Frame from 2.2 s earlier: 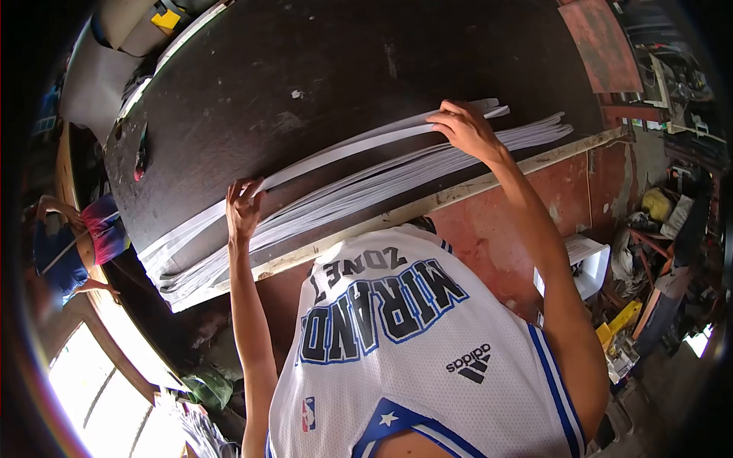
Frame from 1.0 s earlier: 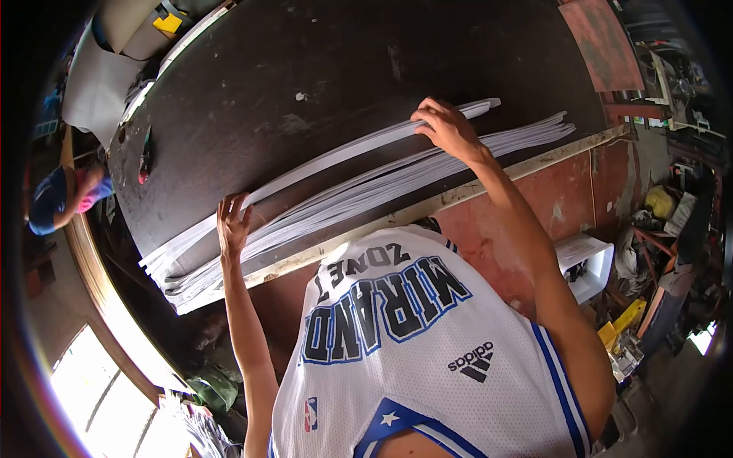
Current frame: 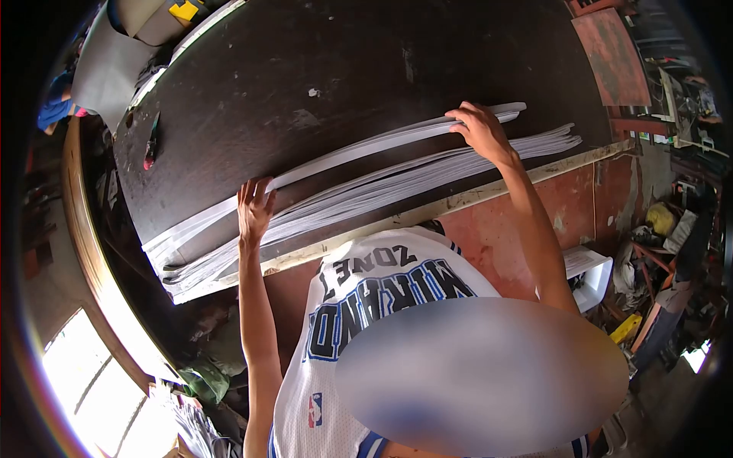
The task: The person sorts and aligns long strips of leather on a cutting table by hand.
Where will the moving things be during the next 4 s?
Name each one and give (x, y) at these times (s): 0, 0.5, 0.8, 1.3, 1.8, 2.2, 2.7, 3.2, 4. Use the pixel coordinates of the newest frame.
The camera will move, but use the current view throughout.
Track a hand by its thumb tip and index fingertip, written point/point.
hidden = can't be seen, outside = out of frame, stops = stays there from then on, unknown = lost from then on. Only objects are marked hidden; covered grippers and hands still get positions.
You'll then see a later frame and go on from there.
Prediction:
small bunch of long white leather strips: (362, 148) (363, 147) (363, 147) (367, 145) (359, 161) (348, 176) (316, 182) (301, 184) (332, 178)
left hand: (272, 191)/(269, 178) (277, 188)/(274, 174) (279, 189)/(275, 174) (278, 188)/(274, 172) (274, 199)/(271, 186) (233, 233)/(229, 223) (220, 243)/(216, 235) (194, 250)/(196, 248) (265, 211)/(257, 204)
right hand: (453, 128)/(450, 115) (460, 126)/(450, 116) (461, 124)/(449, 115) (470, 121)/(457, 112) (485, 127)/(486, 122) (515, 133)/(515, 126) (515, 130)/(515, 123) (519, 125)/(517, 117) (510, 124)/(509, 118)

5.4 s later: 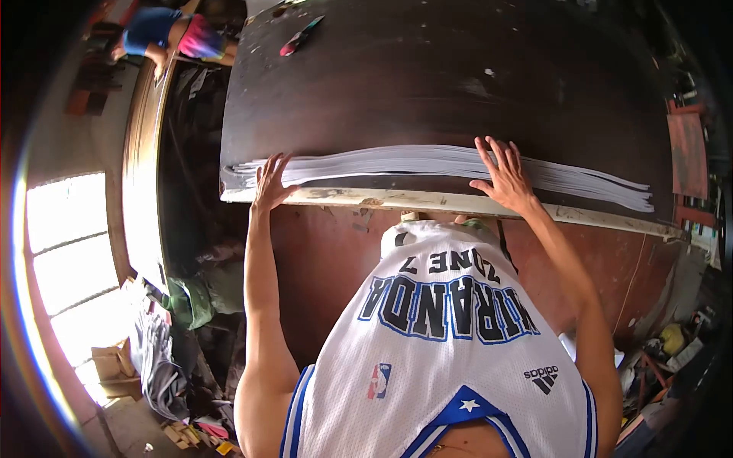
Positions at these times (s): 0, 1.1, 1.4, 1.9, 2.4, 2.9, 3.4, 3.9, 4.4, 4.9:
large bundle of long white leather strips: (435, 160) (445, 149) (444, 150) (459, 152) (468, 150) (494, 160) (481, 153) (494, 154) stops
left hand: (296, 188)/(290, 154) (368, 165)/(361, 135) (287, 164)/(290, 143) (340, 169)/(326, 140) (395, 158)/(390, 132) (491, 172)/(494, 138) (573, 179)/(590, 159) (621, 201)/(638, 187) (630, 196)/(644, 190) (637, 206)/(646, 206)
right hand: (469, 184)/(475, 140) (477, 167)/(477, 132) (478, 165)/(478, 131) (477, 165)/(477, 131) (486, 172)/(496, 137) (605, 189)/(624, 162) (635, 200)/(648, 191) (651, 205)/(658, 201) stops

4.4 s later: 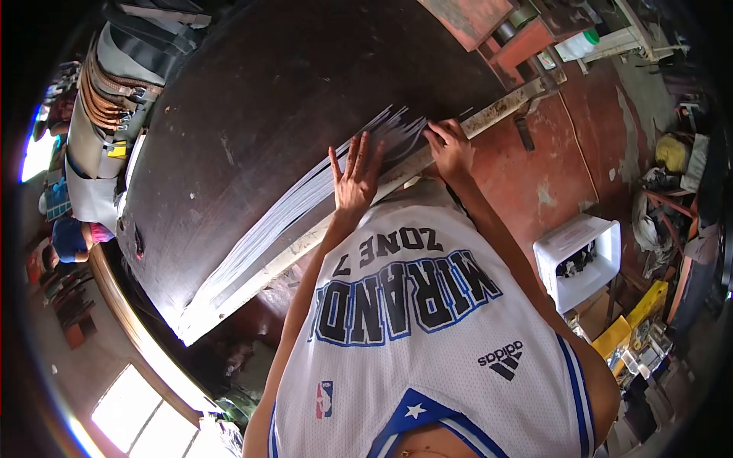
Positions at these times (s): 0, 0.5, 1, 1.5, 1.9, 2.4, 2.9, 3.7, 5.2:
large bundle of long white leather strips: (278, 218) (279, 218) (279, 219) (276, 221) (274, 224) (271, 227) (269, 230) (267, 232) (261, 240)
left hand: (373, 166)/(383, 141) (386, 169)/(391, 161) (385, 167)/(388, 164) (385, 165)/(383, 162) (383, 162)/(382, 157) (378, 163)/(384, 148) (372, 168)/(382, 150) (366, 177)/(379, 157) (355, 186)/(367, 165)
right hand: (426, 129)/(429, 121) (423, 133)/(427, 123) (421, 134)/(424, 124) (418, 137)/(420, 126) (416, 138)/(419, 126) (413, 139)/(417, 127) (410, 143)/(416, 129) (409, 148)/(411, 139) (405, 147)/(411, 142)

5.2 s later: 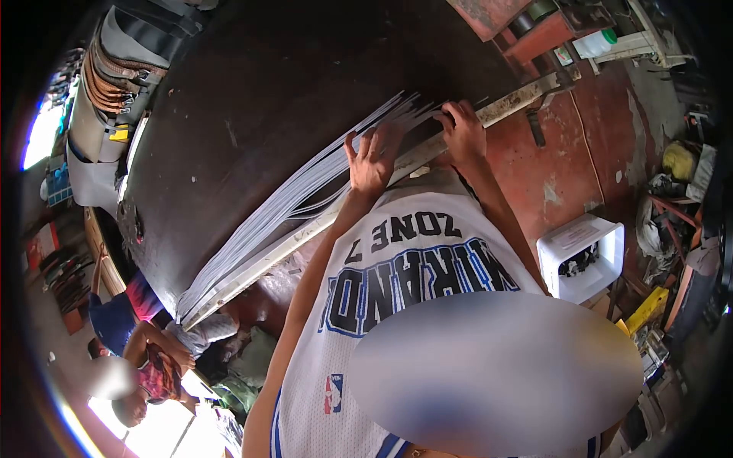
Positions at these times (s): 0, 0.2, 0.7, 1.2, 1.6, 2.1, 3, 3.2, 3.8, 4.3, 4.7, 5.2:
left hand: (386, 151)/(401, 129) (386, 152)/(400, 130) (385, 155)/(398, 134) (379, 157)/(383, 147) (333, 190)/(332, 184) (332, 190)/(330, 187) (324, 191)/(325, 187) (320, 193)/(319, 190) (319, 198)/(321, 193) (318, 201)/(318, 197) (317, 203)/(315, 198) (316, 205)/(312, 201)

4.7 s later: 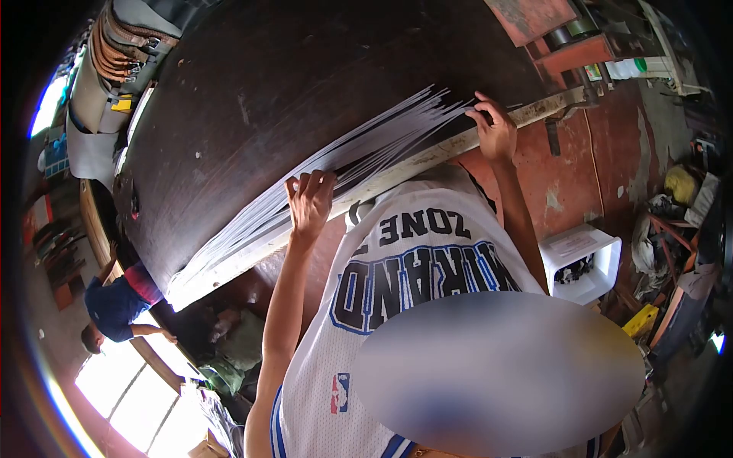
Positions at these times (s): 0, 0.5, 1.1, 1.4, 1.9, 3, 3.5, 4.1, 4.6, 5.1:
large bundle of long white leather strips: (293, 185) (293, 185) (295, 187) (295, 186) (341, 165) (301, 206) (354, 179) (340, 168) (346, 161) (341, 164)
left hand: (332, 182)/(332, 177) (331, 185)/(327, 180) (337, 193)/(327, 182) (311, 204)/(301, 198) (277, 226)/(268, 222) (219, 267)/(196, 272) (206, 263)/(194, 264) (416, 175)/(419, 147) (368, 162)/(383, 139) (398, 163)/(401, 136)
right hand: (469, 111)/(478, 107) (471, 107)/(477, 103) (468, 108)/(474, 100) (478, 108)/(483, 103) (500, 109)/(506, 104) (543, 104)/(546, 98) (529, 108)/(535, 102) (516, 106)/(520, 96) (492, 110)/(496, 99) (495, 107)/(499, 97)

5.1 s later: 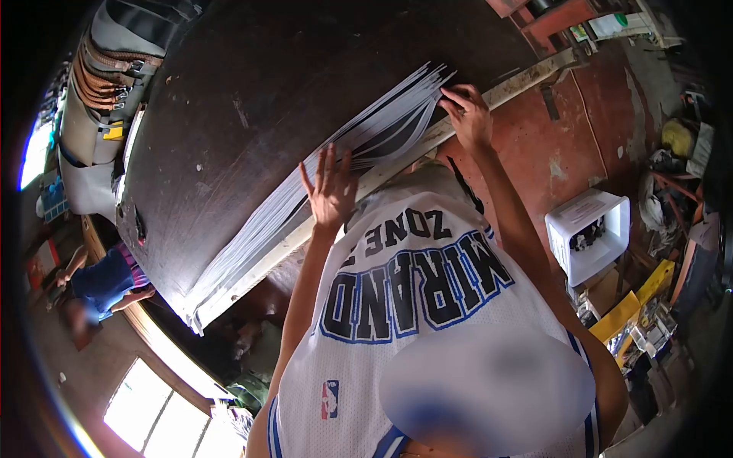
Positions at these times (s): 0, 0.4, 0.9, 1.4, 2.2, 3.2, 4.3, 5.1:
large bundle of long white leather strips: (298, 189) (306, 183) (322, 177) (323, 172) (320, 173) (299, 189) (302, 185) (266, 225)
left hand: (354, 176)/(349, 151) (417, 152)/(419, 121) (413, 134)/(426, 108) (405, 132)/(422, 106) (400, 134)/(420, 108) (410, 135)/(421, 109) (400, 144)/(410, 114) (428, 156)/(416, 115)
right hand: (439, 101)/(442, 89) (440, 102)/(442, 89) (454, 97)/(456, 85) (453, 98)/(457, 87) (451, 103)/(455, 89) (452, 106)/(449, 96) (447, 115)/(448, 98) (449, 112)/(452, 94)

